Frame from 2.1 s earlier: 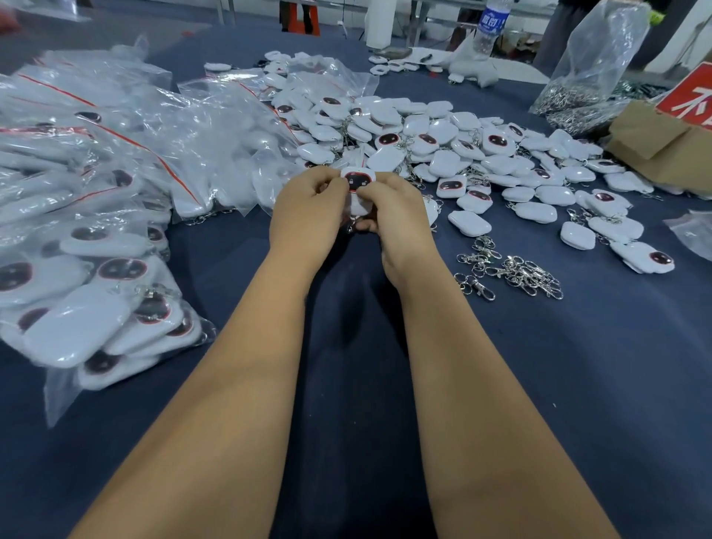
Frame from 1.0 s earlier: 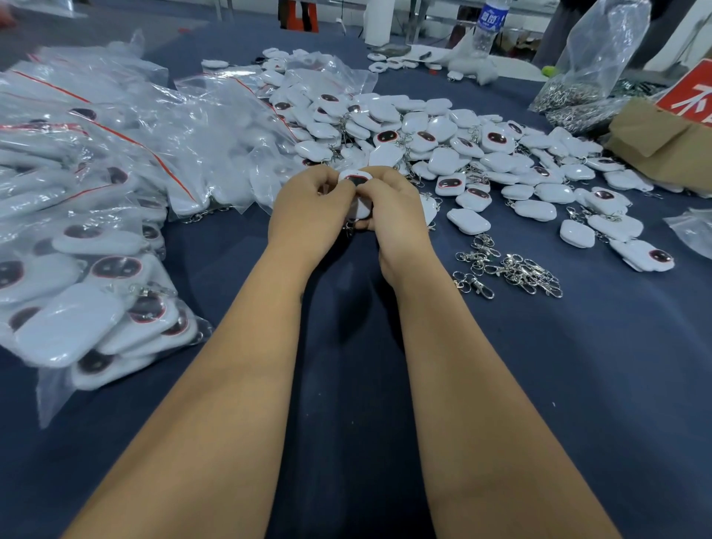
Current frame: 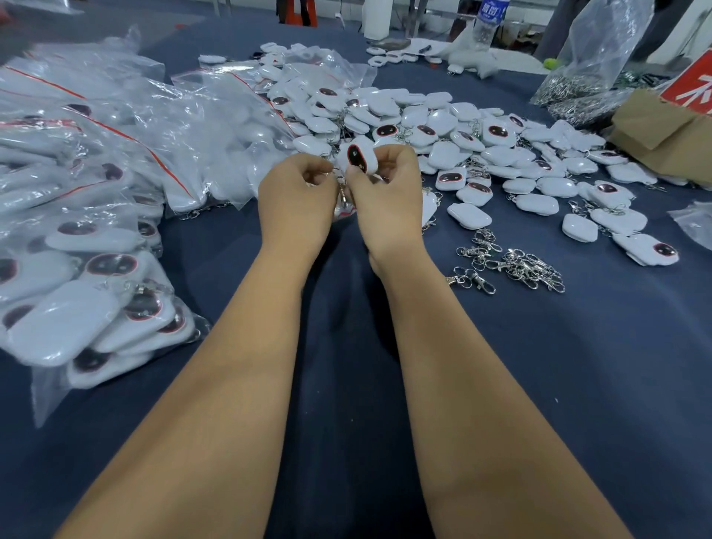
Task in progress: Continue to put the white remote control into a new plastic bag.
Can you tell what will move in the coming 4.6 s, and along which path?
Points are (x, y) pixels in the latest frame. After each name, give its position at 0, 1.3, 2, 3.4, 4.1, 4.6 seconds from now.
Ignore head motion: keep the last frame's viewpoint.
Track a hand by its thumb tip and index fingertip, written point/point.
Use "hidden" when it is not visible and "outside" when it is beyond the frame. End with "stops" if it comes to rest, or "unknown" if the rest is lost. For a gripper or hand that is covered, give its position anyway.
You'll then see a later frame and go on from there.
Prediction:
white keychain remote: (427, 206) hidden (401, 161) (362, 183) stops
left hand: (326, 176)/(332, 165) (322, 188)/(334, 175) (351, 209)/(375, 217) (337, 190)/(342, 208) (348, 186)/(364, 175) (351, 178)/(361, 173)
right hand: (351, 170)/(368, 160) (387, 212)/(398, 188) (392, 176)/(402, 156) (356, 193)/(358, 169) (368, 180)/(363, 169) (364, 182)/(357, 170)

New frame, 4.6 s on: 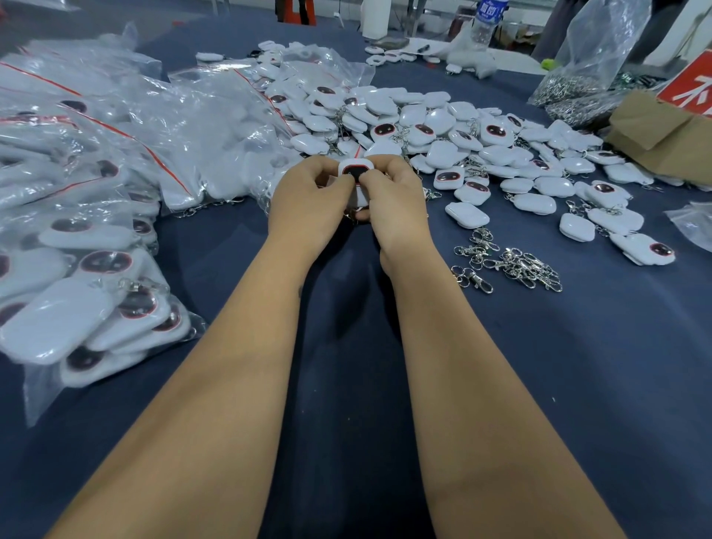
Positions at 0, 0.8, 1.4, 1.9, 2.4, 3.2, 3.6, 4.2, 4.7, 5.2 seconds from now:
white keychain remote: (356, 182) (379, 162) (353, 163) hidden hidden hidden hidden hidden hidden hidden
white keychain remote: hidden hidden hidden hidden hidden (384, 187) (363, 168) (364, 180) stops
left hand: (348, 177)/(359, 171) (337, 180)/(334, 147) (317, 158)/(327, 149) (300, 141)/(306, 131) (341, 193)/(355, 174) (336, 203)/(364, 206) (327, 188)/(352, 195) (350, 181)/(360, 191) (351, 172)/(364, 170) (354, 175)/(366, 165)
right hand: (362, 180)/(355, 168) (381, 169)/(387, 161) (347, 183)/(358, 164) (371, 178)/(384, 160) (395, 203)/(411, 151) (387, 202)/(388, 177) (361, 172)/(374, 155) (354, 189)/(355, 170) (362, 184)/(350, 166) (367, 188)/(355, 166)

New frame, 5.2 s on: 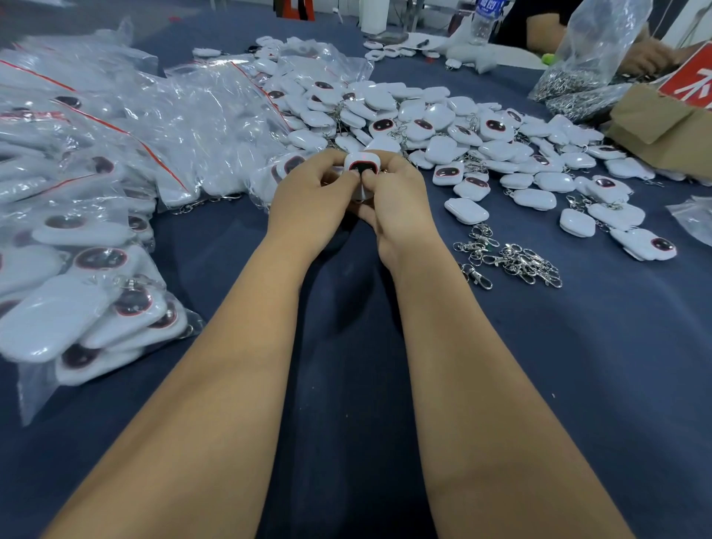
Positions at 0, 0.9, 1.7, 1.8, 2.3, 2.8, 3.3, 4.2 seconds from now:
clear zip bag with red seal: (245, 139) (245, 139) (242, 137) (240, 138) (238, 137) (243, 142) (206, 129) (213, 142)
white keychain remote: (362, 176) (359, 173) (365, 150) (356, 155) hidden hidden hidden hidden
left hand: (353, 171)/(364, 160) (339, 166)/(349, 157) (317, 175)/(324, 183) (316, 170)/(329, 169) (324, 138)/(333, 135) (358, 167)/(380, 149) (268, 166)/(263, 137) (314, 184)/(339, 175)
right hand: (366, 184)/(354, 162) (356, 172)/(350, 160) (368, 161)/(380, 152) (359, 159)/(373, 156) (324, 182)/(316, 162) (353, 184)/(335, 200) (391, 170)/(384, 144) (360, 159)/(370, 154)

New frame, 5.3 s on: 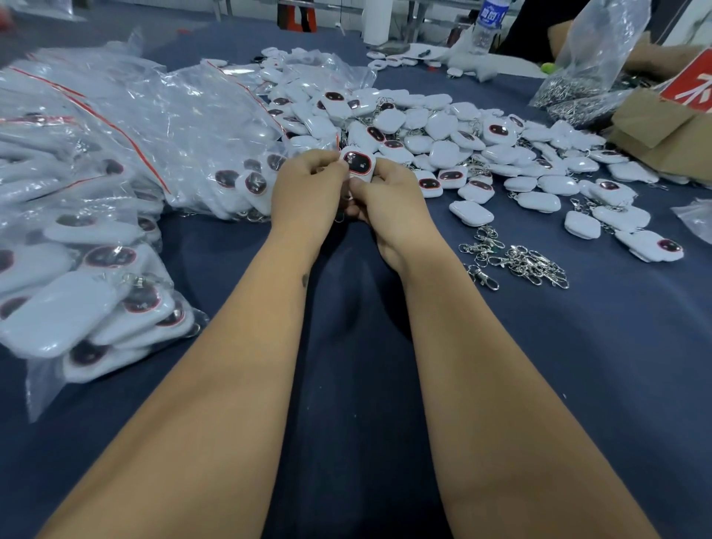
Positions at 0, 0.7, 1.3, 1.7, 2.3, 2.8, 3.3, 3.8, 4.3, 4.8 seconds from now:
white keychain remote: (355, 171) (353, 174) (353, 174) (353, 173) (356, 156) hidden hidden hidden hidden hidden
white keychain remote: hidden hidden hidden hidden hidden hidden (402, 170) (369, 158) (358, 167) (355, 168)
left hand: (342, 165)/(358, 159) (344, 166)/(358, 164) (348, 162)/(357, 161) (344, 161)/(351, 157) (321, 148)/(334, 135) (320, 137)/(327, 117) (314, 178)/(320, 150) (326, 187)/(351, 176) (336, 171)/(348, 181) (348, 164)/(356, 171)
right hand: (351, 189)/(340, 175) (360, 173)/(346, 172) (356, 180)/(349, 177) (354, 185)/(343, 176) (345, 169)/(356, 157) (339, 175)/(331, 181) (402, 170)/(401, 170) (368, 168)/(373, 163) (348, 176)/(341, 171) (348, 183)/(349, 159)

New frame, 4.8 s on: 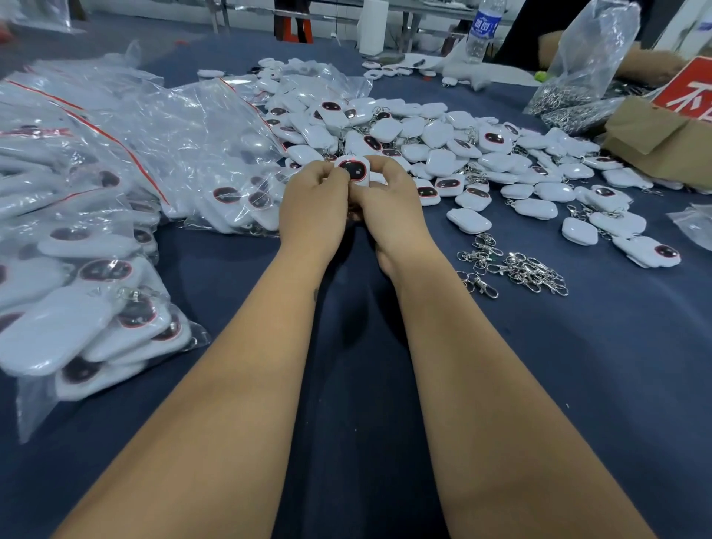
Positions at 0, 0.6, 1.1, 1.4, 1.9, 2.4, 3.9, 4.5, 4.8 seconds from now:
white keychain remote: (353, 178) (358, 181) (356, 180) (355, 182) (387, 158) hidden hidden hidden hidden
white keychain remote: (426, 192) (426, 192) (426, 192) (426, 192) (426, 192) (426, 192) (381, 185) (384, 168) (373, 161)
left hand: (345, 174)/(354, 180) (349, 178)/(355, 184) (342, 180)/(347, 185) (351, 174)/(359, 191) (329, 172)/(329, 162) (317, 150)/(327, 133) (335, 196)/(353, 193) (338, 182)/(352, 199) (335, 179)/(348, 196)
right hand: (345, 192)/(346, 169) (362, 188)/(349, 167) (370, 164)/(347, 165) (362, 176)/(344, 172) (381, 170)/(392, 163) (331, 183)/(326, 174) (382, 183)/(383, 189) (353, 175)/(369, 164) (356, 171)/(352, 171)

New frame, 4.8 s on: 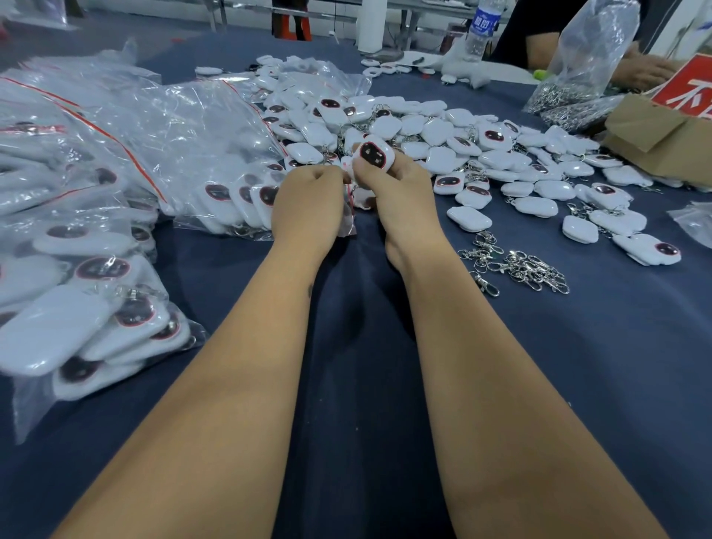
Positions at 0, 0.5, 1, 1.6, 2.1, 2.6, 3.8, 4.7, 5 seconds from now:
white keychain remote: (373, 159) (367, 172) (360, 179) (361, 182) (367, 177) (372, 171) hidden hidden hidden
white keychain remote: hidden hidden hidden hidden hidden hidden (383, 167) (377, 170) (408, 193)
left hand: (334, 177)/(347, 194) (332, 177)/(342, 190) (338, 186)/(347, 202) (352, 179)/(363, 181) unknown
right hand: (355, 169)/(351, 168) (358, 194)/(372, 158) (357, 190)/(348, 156) (359, 175)/(351, 157) unknown

